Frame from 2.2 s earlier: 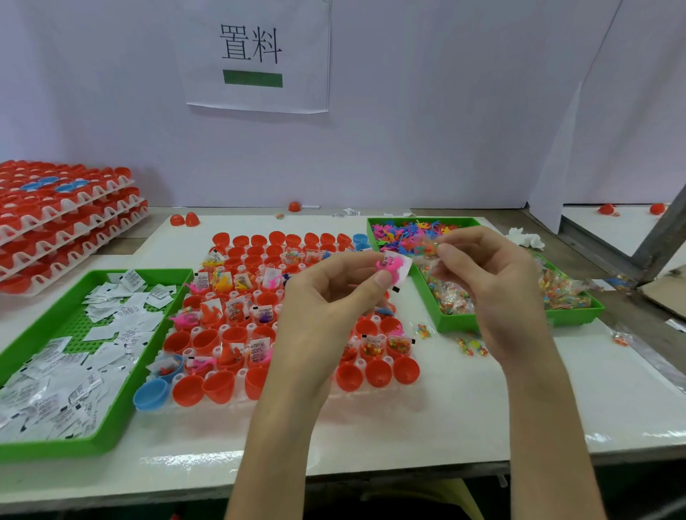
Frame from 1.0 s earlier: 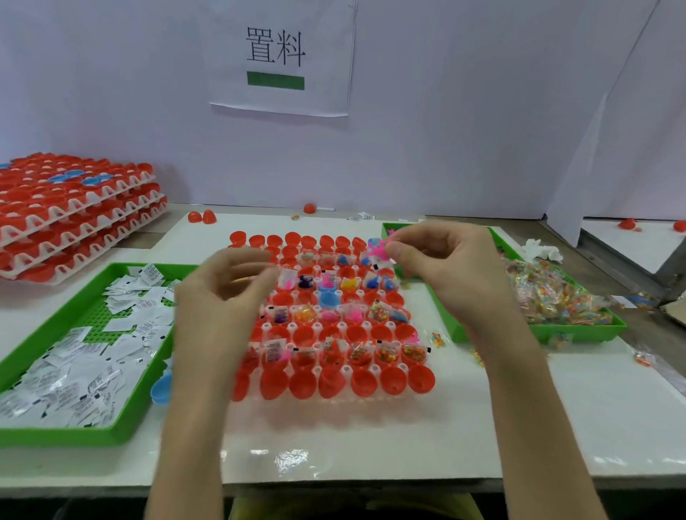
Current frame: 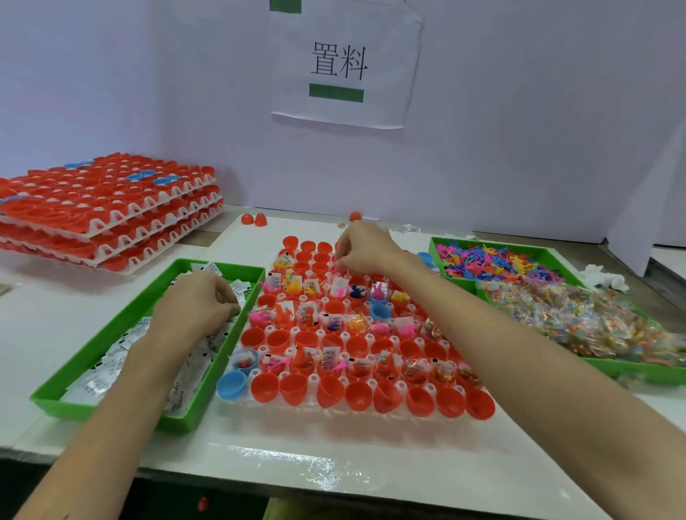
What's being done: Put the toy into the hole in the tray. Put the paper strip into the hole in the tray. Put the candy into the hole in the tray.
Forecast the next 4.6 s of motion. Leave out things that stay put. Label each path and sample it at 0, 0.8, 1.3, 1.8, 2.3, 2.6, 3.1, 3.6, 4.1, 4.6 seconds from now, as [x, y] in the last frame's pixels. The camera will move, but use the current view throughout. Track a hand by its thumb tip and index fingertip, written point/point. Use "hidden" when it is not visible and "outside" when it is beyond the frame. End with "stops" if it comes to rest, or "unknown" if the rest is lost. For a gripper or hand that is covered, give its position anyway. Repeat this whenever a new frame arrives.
pink plastic toy: hidden hidden [479, 267] [496, 206] [478, 280] [478, 275] [507, 269] [488, 280] [451, 285] [470, 295]
white paper slip: hidden [227, 291] [222, 288] [355, 231] [451, 266] [460, 278] [494, 262] [476, 276] [440, 287] [461, 293]
clear candy packet: hidden hidden hidden hidden hidden hidden hidden hidden [518, 328] [547, 296]
left hand: [234, 306]/[237, 306] [226, 292]/[234, 286] [210, 284]/[231, 277] [344, 225]/[371, 195] [440, 257]/[460, 243] [446, 265]/[466, 252] [233, 265]/[204, 237] [473, 280]/[471, 273] [430, 280]/[430, 272] [450, 290]/[450, 279]
right hand: [335, 260]/[335, 260] [431, 228]/[425, 231] [482, 261]/[476, 256] [500, 203]/[498, 193] [464, 277]/[468, 261] [471, 272]/[478, 259] [504, 263]/[515, 253] [468, 288]/[483, 263] [517, 327]/[518, 319] [549, 296]/[559, 294]

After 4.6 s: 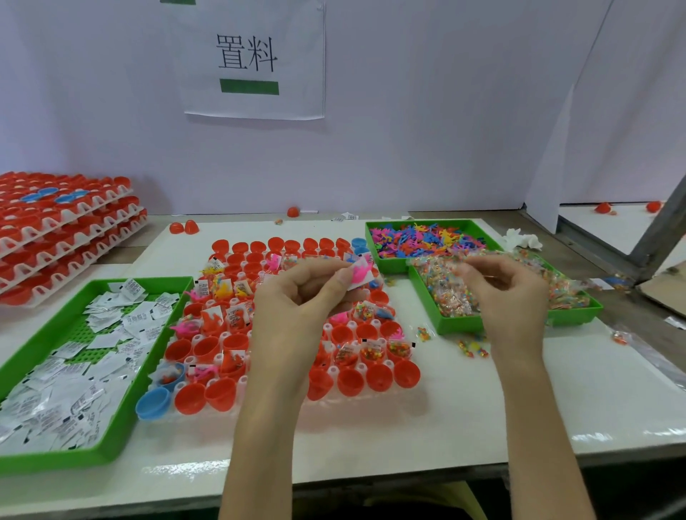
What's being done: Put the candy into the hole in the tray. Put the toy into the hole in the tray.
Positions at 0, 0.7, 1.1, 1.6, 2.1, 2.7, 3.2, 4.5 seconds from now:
pink plastic toy: [359, 272] [365, 276] [354, 263] [256, 244] [252, 255] [249, 266] stops
white paper slip: [362, 272] [367, 271] [352, 262] [255, 246] hidden hidden hidden hidden
clear candy packet: [456, 263] [358, 274] [352, 277] [257, 248] hidden hidden hidden hidden
left hand: [350, 271]/[353, 260] [361, 275]/[358, 269] [347, 258]/[348, 259] [174, 276]/[174, 263] [144, 297]/[143, 284] [144, 304]/[158, 293] [135, 366]/[142, 362] [300, 234]/[294, 236]
right hand: [458, 262]/[464, 260] [368, 284]/[365, 262] [355, 264]/[354, 253] [247, 241]/[249, 238] [246, 258]/[245, 261] [310, 208]/[306, 205] [414, 249]/[412, 245] [380, 237]/[394, 222]

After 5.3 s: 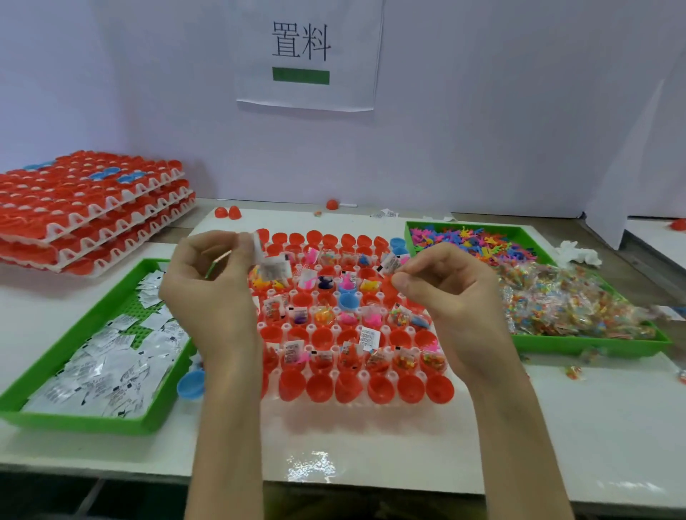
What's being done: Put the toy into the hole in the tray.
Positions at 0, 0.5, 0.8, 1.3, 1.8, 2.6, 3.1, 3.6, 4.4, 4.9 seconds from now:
orange-red plastic toy: [396, 281] [413, 288] [443, 288] [445, 288] [452, 288] [425, 281] [426, 278] [423, 289] [379, 288] [405, 288]
white paper slip: [369, 339] [369, 339] [369, 339] [372, 342] [369, 342] [425, 262] [393, 270] hidden hidden hidden
white paper slip: [390, 263] [407, 271] [446, 269] [448, 269] [453, 268] [417, 274] [413, 276] [408, 275] [376, 288] [398, 285]
clear candy packet: hidden hidden hidden hidden hidden hidden hidden hidden [485, 319] [460, 279]
left hand: [249, 232]/[236, 234] [246, 268]/[240, 253] [377, 315]/[377, 314] [374, 326]/[363, 320] [374, 327]/[361, 321] [406, 259]/[413, 247] [372, 270]/[373, 252] [333, 251]/[335, 243] [376, 288]/[380, 281] [397, 293]/[407, 282]
right hand: [394, 280]/[403, 270] [415, 283]/[422, 278] [452, 282]/[460, 279] [451, 282]/[461, 280] [461, 283]/[470, 279] [429, 274]/[447, 263] [429, 277]/[449, 264] [428, 286]/[443, 273] [481, 312]/[481, 315] [466, 273]/[481, 265]

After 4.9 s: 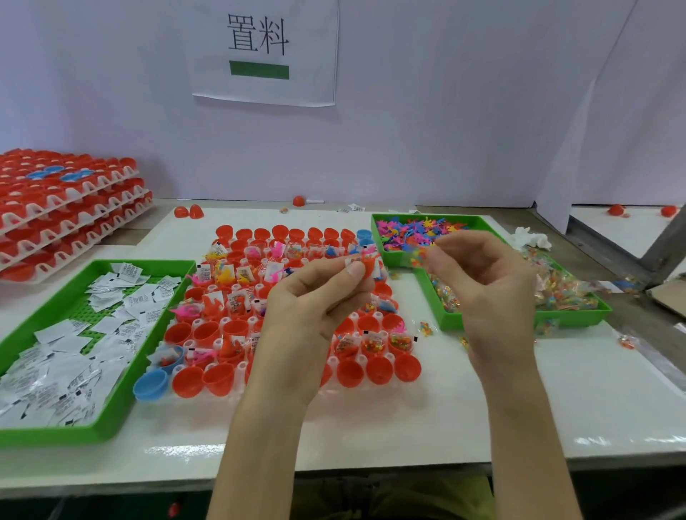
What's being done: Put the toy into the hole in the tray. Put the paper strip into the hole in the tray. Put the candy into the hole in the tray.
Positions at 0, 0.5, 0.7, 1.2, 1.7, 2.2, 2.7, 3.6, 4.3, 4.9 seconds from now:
orange-red plastic toy: [366, 265] [381, 275] [375, 271] [325, 260] [242, 218] [229, 250] [233, 255] stops
white paper slip: [359, 263] [376, 275] [376, 275] [317, 259] [239, 221] hidden hidden hidden hidden hidden
clear candy packet: [420, 257] [375, 261] [369, 258] [318, 255] [241, 222] hidden hidden hidden hidden hidden
dark blue plastic toy: hidden hidden hidden hidden hidden hidden hidden hidden [352, 217] [338, 251]
white paper slip: hidden hidden hidden hidden hidden hidden hidden [122, 314] [124, 287] [275, 261]
left hand: [359, 271]/[368, 260] [379, 280]/[375, 275] [374, 273]/[372, 270] [320, 263]/[321, 256] [134, 272]/[135, 257] [149, 328]/[147, 321] [147, 333]/[149, 327] [126, 311]/[119, 313] [137, 282]/[128, 274] [284, 257]/[286, 254]
right hand: [426, 251]/[438, 241] [392, 256]/[388, 245] [390, 255]/[385, 242] [328, 264]/[340, 234] [242, 215]/[237, 208] [230, 249]/[222, 248] [229, 248]/[225, 243] [411, 215]/[410, 221] [361, 214]/[342, 207] [332, 265]/[335, 247]

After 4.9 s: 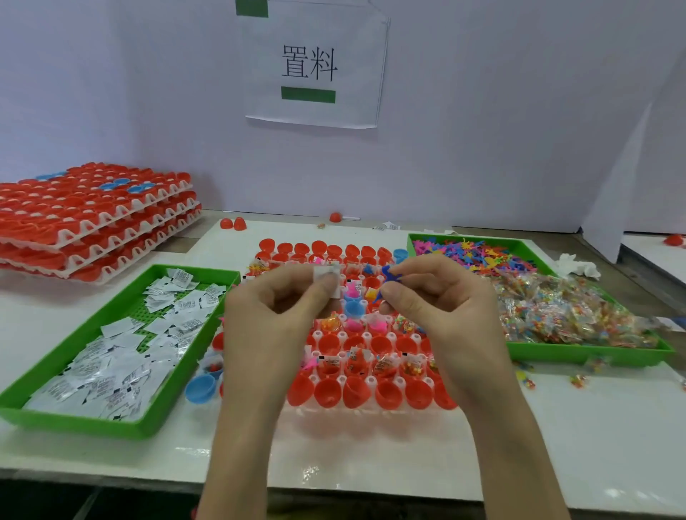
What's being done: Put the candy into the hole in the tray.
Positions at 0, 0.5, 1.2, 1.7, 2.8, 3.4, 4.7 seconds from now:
dark blue plastic toy: [389, 274] [375, 300] [363, 301] [379, 309] [383, 311] [405, 317] [401, 312]
white paper slip: [327, 280] [369, 306] [363, 298] [375, 306] [379, 310] [400, 319] [389, 315]
clear candy packet: hidden hidden hidden hidden [522, 312] [429, 312] [386, 315]
left hand: [335, 276]/[337, 274] [368, 297]/[406, 288] [363, 306]/[379, 297] [376, 309]/[401, 300] [379, 313]/[389, 300] [403, 322]/[407, 298] [397, 325]/[400, 316]
right hand: [384, 288]/[386, 270] [380, 298]/[382, 285] [497, 305]/[491, 290] [487, 322]/[488, 319] [517, 314]/[526, 301] [441, 309]/[457, 283] [396, 320]/[396, 305]

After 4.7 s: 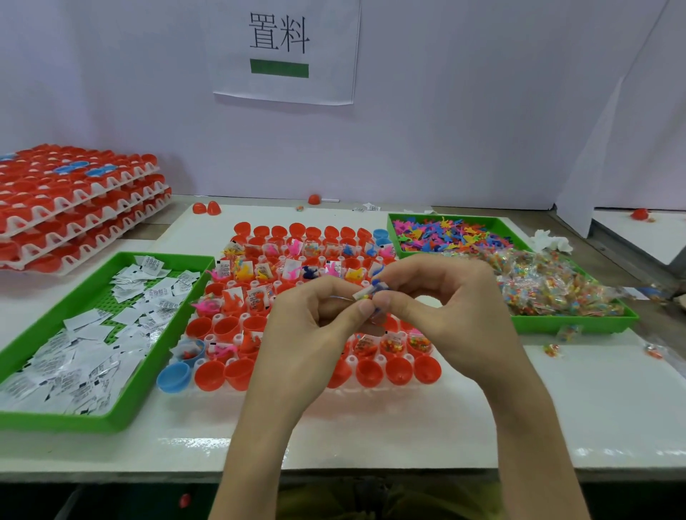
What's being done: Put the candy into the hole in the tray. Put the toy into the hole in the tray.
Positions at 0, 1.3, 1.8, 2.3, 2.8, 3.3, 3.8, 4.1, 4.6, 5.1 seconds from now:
dark blue plastic toy: [378, 289] [376, 228] [376, 233] [375, 228] [377, 228] [377, 228] [377, 228] [377, 228] [377, 228] hidden
white paper slip: [367, 293] [380, 226] [380, 226] [379, 226] [378, 228] [378, 228] [378, 228] hidden hidden hidden
clear candy packet: [363, 293] [381, 229] [380, 229] [380, 229] [378, 231] [378, 231] [378, 231] hidden hidden hidden
light blue plastic toy: hidden hidden hidden hidden hidden [445, 217] [395, 195] [411, 218] [397, 257] [401, 268]
white paper slip: hidden hidden hidden hidden [165, 296] [145, 271] [229, 215] [355, 224] [382, 247] [380, 257]
left hand: [375, 302]/[378, 293] [292, 273]/[310, 262] [290, 275]/[308, 267] [277, 279]/[294, 269] [173, 312]/[178, 296] [153, 269]/[154, 256] [253, 214]/[241, 199] [361, 224]/[366, 208] [392, 253]/[384, 207] [395, 267]/[393, 225]
right hand: [374, 297]/[373, 282] [376, 223]/[379, 221] [378, 227]/[380, 227] [373, 226]/[379, 220] [432, 242]/[431, 243] [452, 228]/[442, 213] [400, 191]/[395, 176] [415, 210]/[426, 186] [414, 247]/[416, 219] [422, 261]/[415, 231]

